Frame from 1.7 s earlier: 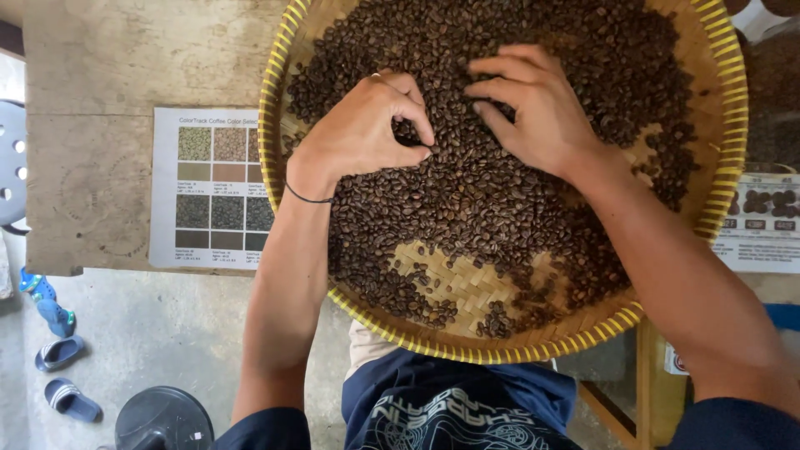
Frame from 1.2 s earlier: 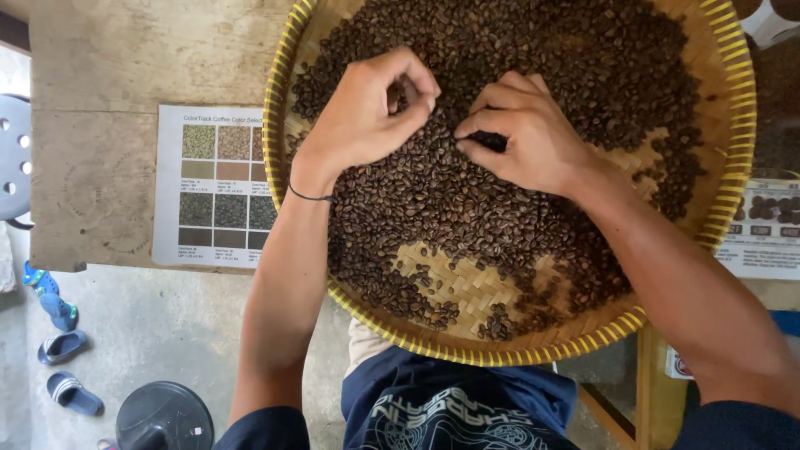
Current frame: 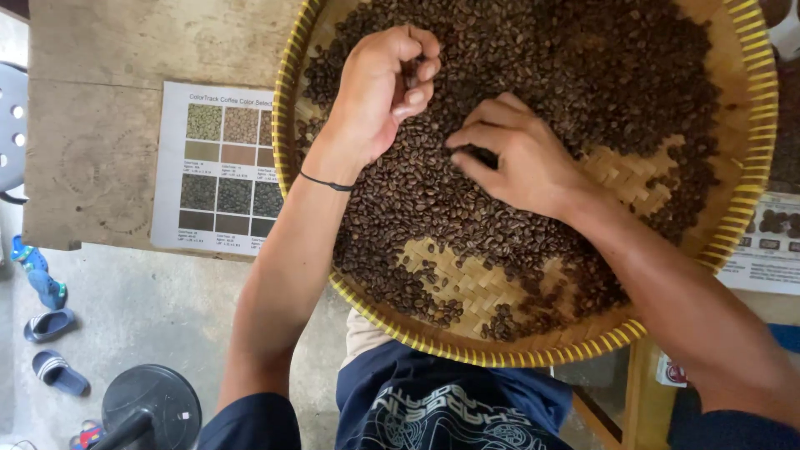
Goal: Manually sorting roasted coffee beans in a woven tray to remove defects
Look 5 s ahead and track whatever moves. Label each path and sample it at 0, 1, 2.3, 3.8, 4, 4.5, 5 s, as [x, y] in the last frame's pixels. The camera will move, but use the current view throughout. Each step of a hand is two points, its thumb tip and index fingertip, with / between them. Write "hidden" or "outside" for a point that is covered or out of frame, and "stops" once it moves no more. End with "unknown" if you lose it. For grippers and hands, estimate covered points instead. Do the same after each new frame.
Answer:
small handful of coffee beans: [408, 75] hidden hidden hidden hidden hidden [421, 118]
left hand: [417, 56]/[429, 59] [416, 165]/[427, 155] [417, 157]/[428, 152] [393, 122]/[398, 126] [370, 163]/[374, 158] [356, 110]/[363, 122] [419, 73]/[445, 82]
right hand: [453, 156]/[448, 142] [464, 133]/[464, 130] [512, 126]/[502, 117] [469, 146]/[455, 147] [470, 140]/[471, 146] [475, 123]/[484, 143] [517, 64]/[503, 86]

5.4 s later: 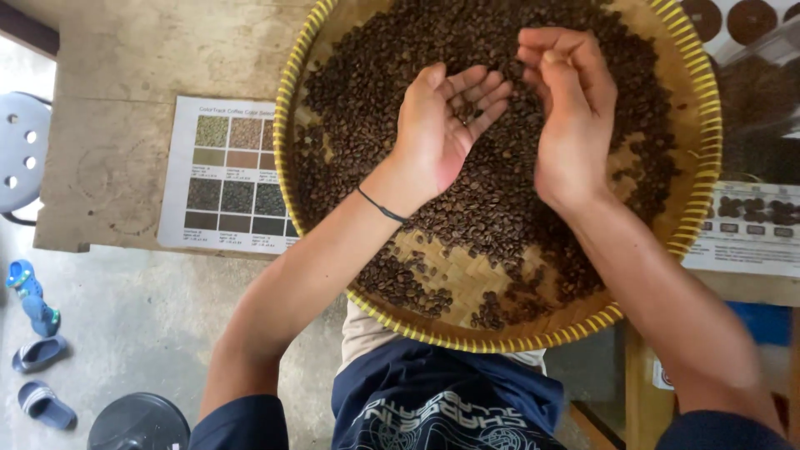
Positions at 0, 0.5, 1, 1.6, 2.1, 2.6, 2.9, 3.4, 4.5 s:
small handful of coffee beans: [465, 110] [565, 111] hidden hidden hidden hidden hidden hidden hidden
left hand: [441, 71]/[486, 73] [510, 73]/[566, 30] [629, 124]/[688, 67] [551, 175]/[563, 138] [538, 251]/[574, 193] [455, 114]/[456, 62] [441, 109]/[446, 63] [501, 135]/[476, 71] [465, 162]/[471, 147]
right hand: [549, 60]/[518, 48] [582, 63]/[540, 43] [580, 121]/[577, 124] outside [735, 82]/[711, 70] [496, 161]/[491, 99] [488, 129]/[477, 80] [540, 86]/[530, 57] [511, 123]/[492, 92]

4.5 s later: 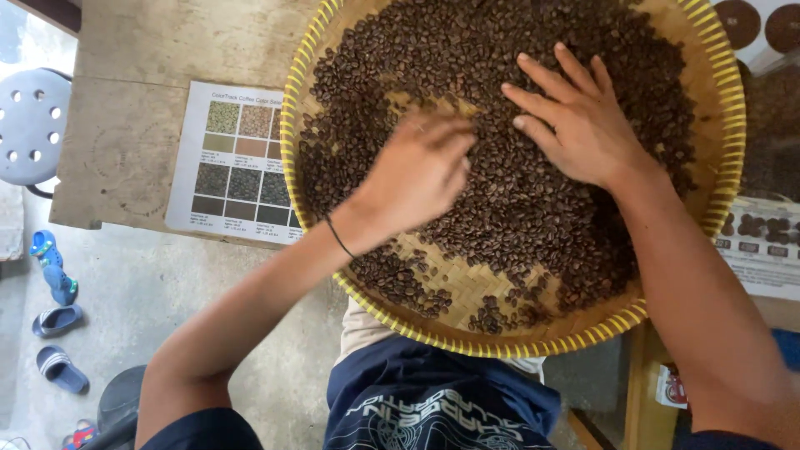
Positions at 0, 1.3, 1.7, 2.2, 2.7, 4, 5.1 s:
left hand: [471, 160]/[479, 145] [425, 54]/[418, 58] [422, 55]/[427, 52] [474, 74]/[468, 72] [421, 88]/[424, 85] [402, 134]/[402, 133] [408, 147]/[405, 146]
right hand: [522, 122]/[505, 89] [457, 87]/[454, 74] [486, 62]/[487, 60] [476, 80]/[465, 76] [463, 102]/[460, 116] [454, 97]/[455, 99] [437, 137]/[426, 132]

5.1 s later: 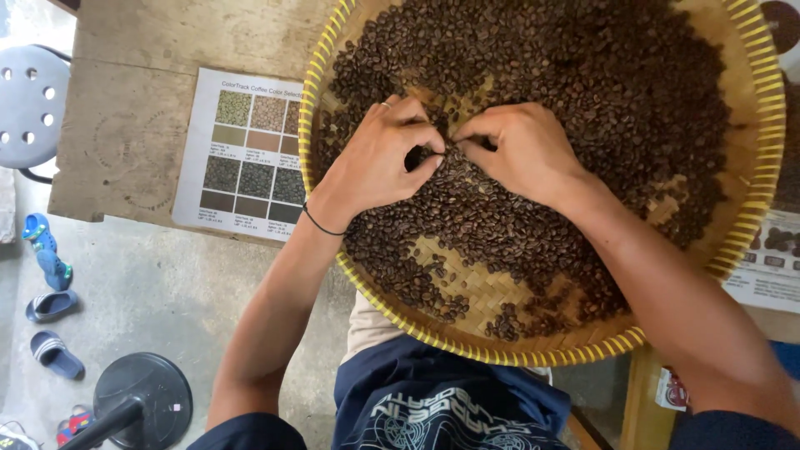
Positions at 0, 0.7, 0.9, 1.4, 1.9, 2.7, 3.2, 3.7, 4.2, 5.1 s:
pile of roasted coffee beans: [521, 150] [521, 150] [521, 150] [521, 150] [529, 154] [547, 163] [533, 150] stops
small handful of coffee beans: hidden [481, 151] hidden hidden hidden [627, 62] hidden hidden hidden hidden
left hand: [438, 153]/[435, 153] [462, 135]/[453, 131] [429, 115]/[424, 120] [375, 75]/[380, 54] [440, 148]/[386, 93] [573, 29]/outside [762, 21]/[765, 19] [547, 67]/[548, 19] [408, 144]/[410, 130] [521, 82]/[523, 75]
right hand: [469, 143]/[457, 137] [467, 121]/[461, 143] [456, 158]/[463, 172] [465, 148]/[466, 145] [549, 58]/[547, 70] [670, 1]/[630, 13] outside outside [612, 70]/[595, 56] [548, 81]/[549, 73]

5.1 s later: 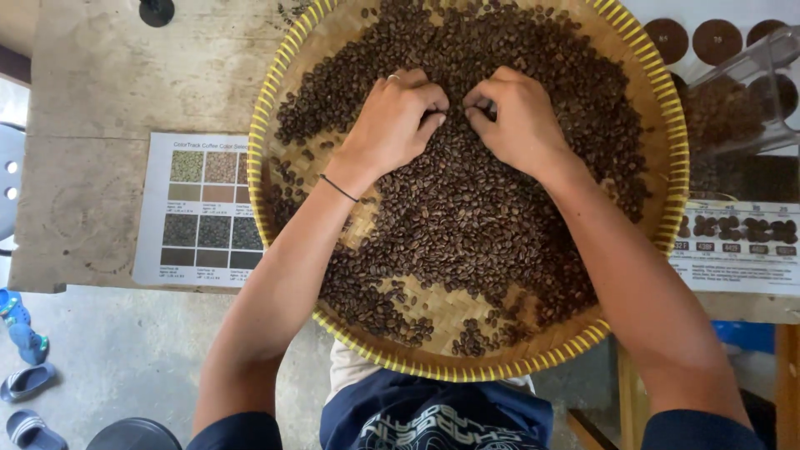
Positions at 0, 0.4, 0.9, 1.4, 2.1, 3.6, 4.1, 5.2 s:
small handful of coffee beans: hidden hidden hidden hidden [478, 140] [488, 122] hidden hidden
left hand: [442, 117]/[443, 111] [440, 121]/[438, 113] [429, 107]/[432, 107] [411, 104]/[417, 101] [408, 197]/[411, 183] [413, 84]/[459, 106] [394, 75]/[402, 108] [279, 61]/[302, 91]
right hand: [468, 113]/[468, 106] [477, 113]/[476, 111] [489, 100]/[478, 102] [457, 142]/[451, 133] [462, 127]/[460, 121] [495, 88]/[462, 95] [462, 123]/[441, 121] [280, 214]/[281, 162]

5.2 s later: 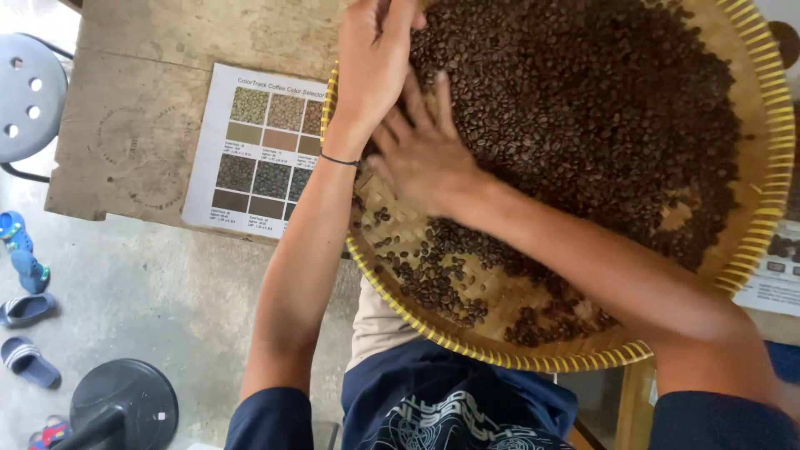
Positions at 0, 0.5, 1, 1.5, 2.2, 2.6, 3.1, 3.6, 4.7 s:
pile of roasted coffee beans: [556, 140] [559, 146] [570, 155] stops
small handful of coffee beans: hidden hidden hidden [526, 59] [650, 94] hidden hidden hidden hidden
left hand: outside/[420, 30] outside/[427, 27] outside/[515, 10] outside/[551, 6] [694, 98]/[713, 46] [663, 36]/outside [622, 28]/[627, 22] [509, 56]/[522, 58] [473, 123]/[488, 125]
right hand: [361, 165]/[365, 109] [502, 123]/[489, 78] [589, 118]/[576, 98] [638, 85]/[609, 82] [658, 62]/[598, 56] outside outside [668, 43]/[642, 36] [510, 125]/[508, 113]

